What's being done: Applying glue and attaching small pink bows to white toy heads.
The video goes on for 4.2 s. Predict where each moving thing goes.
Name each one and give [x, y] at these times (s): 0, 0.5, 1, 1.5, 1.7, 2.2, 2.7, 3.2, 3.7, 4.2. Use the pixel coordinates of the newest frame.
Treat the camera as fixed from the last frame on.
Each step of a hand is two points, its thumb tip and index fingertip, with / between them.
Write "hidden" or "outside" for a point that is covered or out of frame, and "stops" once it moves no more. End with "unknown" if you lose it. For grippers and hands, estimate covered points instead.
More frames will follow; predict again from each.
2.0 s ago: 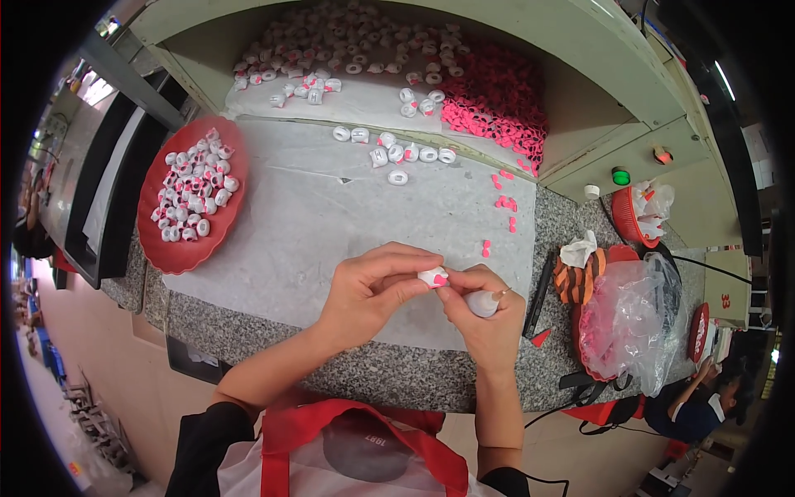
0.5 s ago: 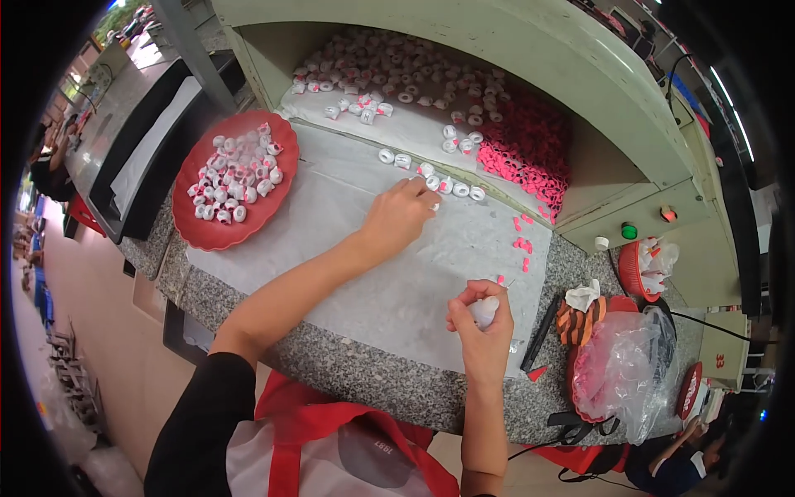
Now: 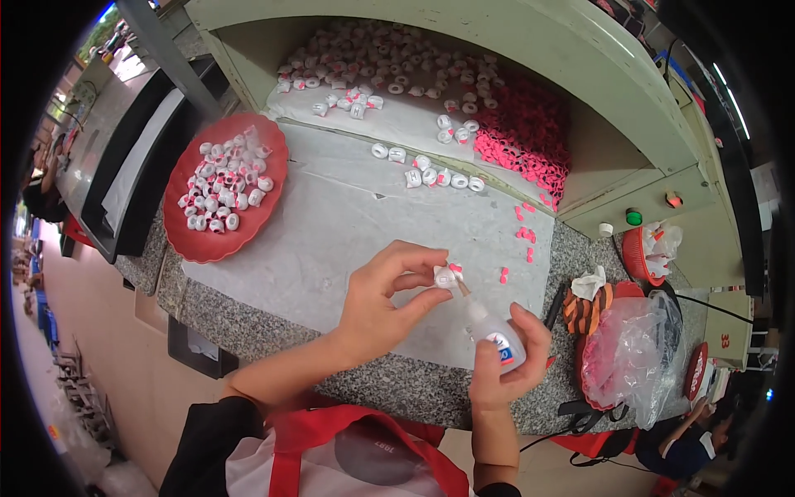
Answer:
clear glue bottle with needle tip: [494, 338] [483, 360] [476, 365] [484, 365] [487, 363] [492, 366] [541, 320] [533, 280] hidden hidden
white toy head: [447, 276] [443, 274] [440, 275] [442, 277] [443, 275] [438, 280] [448, 273] [450, 274] [467, 286] hidden
left hand: [438, 293]/[445, 257] [432, 290]/[434, 258] [425, 288]/[432, 262] [429, 291]/[434, 259] [431, 294]/[434, 257] [429, 299]/[430, 261] [445, 288]/[449, 261] [450, 293]/[454, 264] [465, 300]/[471, 270] [471, 279]/[470, 250]
right hand: [489, 335]/[508, 305] [466, 353]/[491, 330] [461, 353]/[480, 331] [469, 354]/[489, 333] [472, 353]/[491, 331] [476, 358]/[496, 338] [524, 311]/[528, 284] [510, 272]/[509, 274] [488, 257]/[489, 249] [509, 276]/[510, 280]

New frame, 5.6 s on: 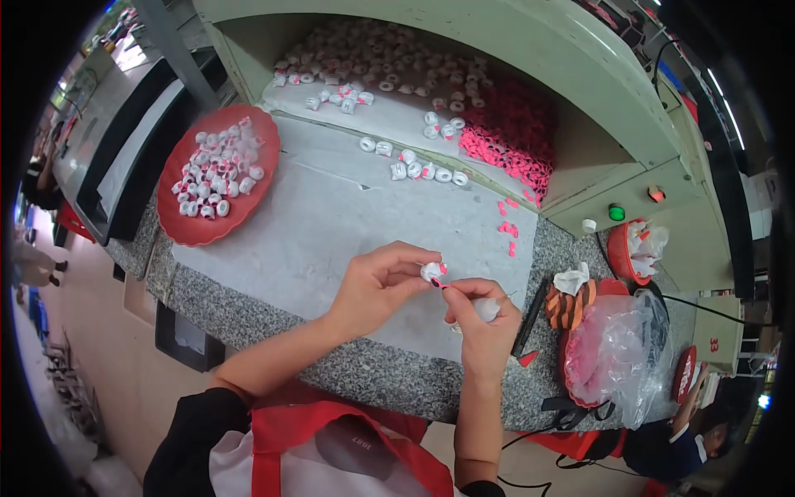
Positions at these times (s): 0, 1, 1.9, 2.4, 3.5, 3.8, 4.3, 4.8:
clear glue bottle with needle tip: [487, 309] hidden hidden [494, 291] [470, 294] [496, 285] [465, 350] [465, 348]
white toy head: [432, 271] hidden hidden [451, 277] hidden hidden hidden hidden
white toy head: [366, 144] [366, 144] [366, 144] [366, 144] [373, 151] [418, 240] [421, 257] [422, 260]
left hand: [423, 285]/[434, 257] [437, 281]/[443, 263] [452, 302]/[459, 285] [441, 293]/[445, 278] [373, 158]/[373, 149] [396, 248]/[424, 226] [414, 279]/[420, 235] [414, 277]/[423, 236]
right hand: [450, 289]/[456, 285] [449, 280]/[461, 276] [475, 284]/[480, 285] [472, 287]/[473, 281] [446, 287]/[463, 272] [480, 300]/[496, 272] [453, 346]/[475, 321] [450, 342]/[473, 318]

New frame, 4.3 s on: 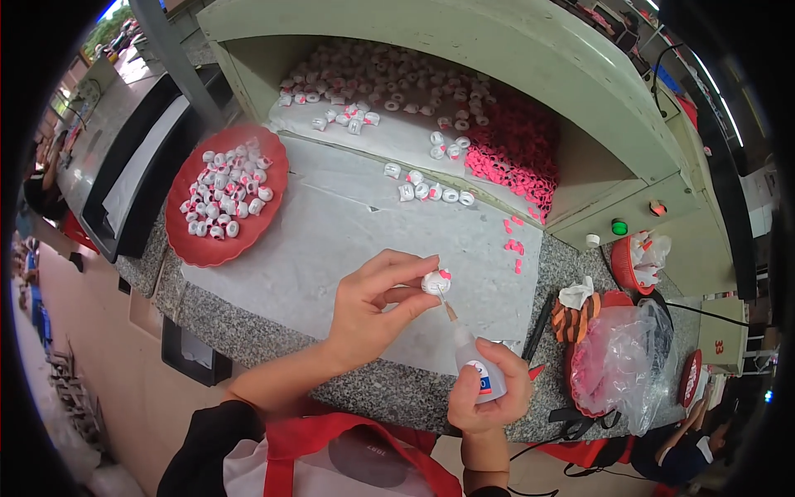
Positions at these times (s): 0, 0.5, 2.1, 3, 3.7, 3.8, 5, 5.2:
clear glue bottle with needle tip: [478, 369] [478, 367] [480, 370] [510, 329] [494, 335] [494, 336] [493, 336] [490, 327]
white toy head: [436, 282] [436, 283] hidden [444, 289] [453, 309] [455, 310] [451, 310] [446, 308]
small pink bow: [518, 266] [518, 266] [518, 266] [475, 307] [458, 319] [458, 319] [451, 308] [449, 312]
right hand: [466, 366]/[488, 342] [464, 362]/[485, 339] [466, 364]/[480, 341] [475, 310]/[481, 304] [447, 329]/[465, 312] [448, 330]/[465, 310] [445, 327]/[465, 304] [449, 320]/[463, 309]

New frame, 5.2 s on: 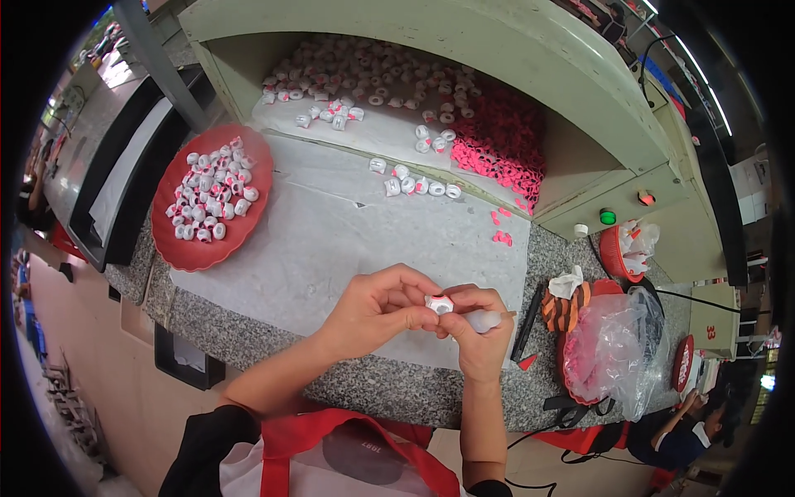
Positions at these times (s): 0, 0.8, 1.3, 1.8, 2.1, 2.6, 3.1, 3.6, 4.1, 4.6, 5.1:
clear glue bottle with needle tip: [482, 321] [486, 307] [497, 330] [484, 362] [483, 362] [482, 362] [484, 363] [488, 361] [484, 363] [510, 289] [524, 271]
white toy head: [393, 186] [401, 210] [427, 285] [432, 284] [432, 287] [431, 283] [433, 284] [431, 283] [432, 286] [420, 276] [430, 282]
left hand: [430, 318]/[436, 296] [389, 216]/[397, 202] [416, 286]/[434, 268] [422, 298]/[429, 264] [421, 302]/[431, 267] [419, 296]/[429, 268] [418, 299]/[427, 267] [416, 299]/[423, 265] [417, 302]/[429, 272] [414, 296]/[422, 264] [422, 298]/[428, 268]
right hand: [441, 314]/[454, 304] [461, 305]/[486, 283] [478, 332]/[506, 307] [465, 351]/[490, 334] unknown

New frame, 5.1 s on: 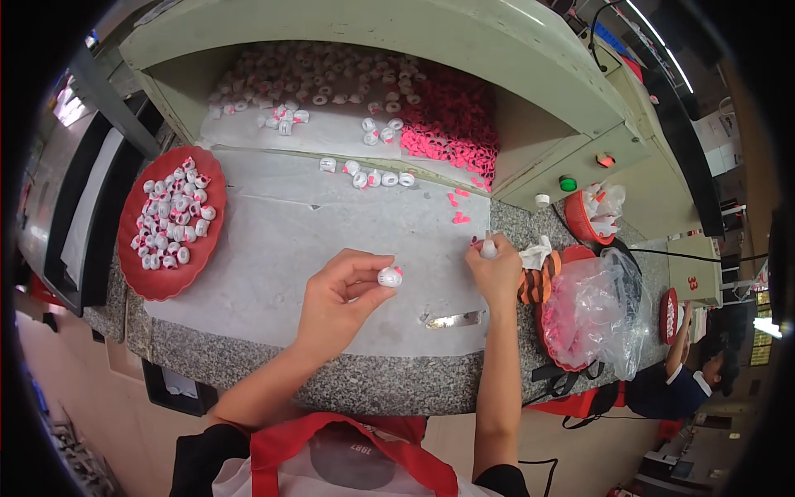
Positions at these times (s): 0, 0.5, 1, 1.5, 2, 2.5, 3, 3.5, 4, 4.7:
clear glue bottle with needle tip: [489, 250] [475, 294] [457, 298] [448, 308] [430, 303] [416, 302] [435, 292] [441, 289] [445, 287] [453, 289]
small pink bow: [476, 244] [428, 279] [405, 292] [409, 291] [393, 284] [372, 279] hidden hidden hidden hidden
left hand: [387, 293]/[389, 262] [390, 290]/[393, 257] [393, 297]/[401, 272] [394, 298]/[403, 277] [385, 290]/[392, 268] [358, 273]/[360, 249] [376, 298]/[373, 276] [419, 300]/[416, 274] [390, 295]/[393, 275] [327, 176]/[334, 165]
right hand: [473, 248]/[479, 244] [434, 286]/[437, 272] [412, 295]/[424, 285] [406, 300]/[417, 284] [397, 297]/[406, 282] [396, 292]/[403, 281] [392, 287]/[395, 279] [433, 273]/[432, 273] [411, 284]/[415, 283] [419, 280]/[433, 269]

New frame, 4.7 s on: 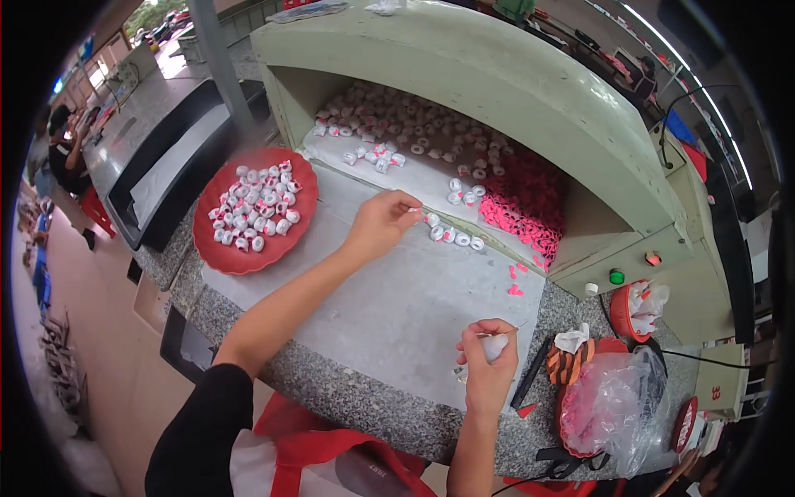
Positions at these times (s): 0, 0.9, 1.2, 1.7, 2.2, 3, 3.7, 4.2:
clear glue bottle with needle tip: [494, 347] [473, 388] [471, 388] [470, 389] [474, 391] [477, 388] [524, 330] [485, 358]
white toy head: [416, 211] [436, 312] [436, 313] [434, 310] [437, 312] [439, 315] [439, 321] [447, 332]
small pink bow: hidden hidden hidden hidden hidden hidden [495, 322] [446, 343]
left hand: [410, 216]/[419, 208] [431, 327]/[438, 296] [431, 327]/[439, 298] [427, 325]/[439, 298] [430, 326]/[438, 296] [431, 330]/[440, 299] [434, 334]/[442, 309] [435, 337]/[454, 323]
right hand: [468, 331]/[482, 325] [460, 381]/[482, 365] [458, 379]/[479, 365] [458, 379]/[475, 365] [463, 379]/[483, 363] [467, 378]/[481, 365] [503, 319]/[507, 312] [448, 352]/[461, 348]

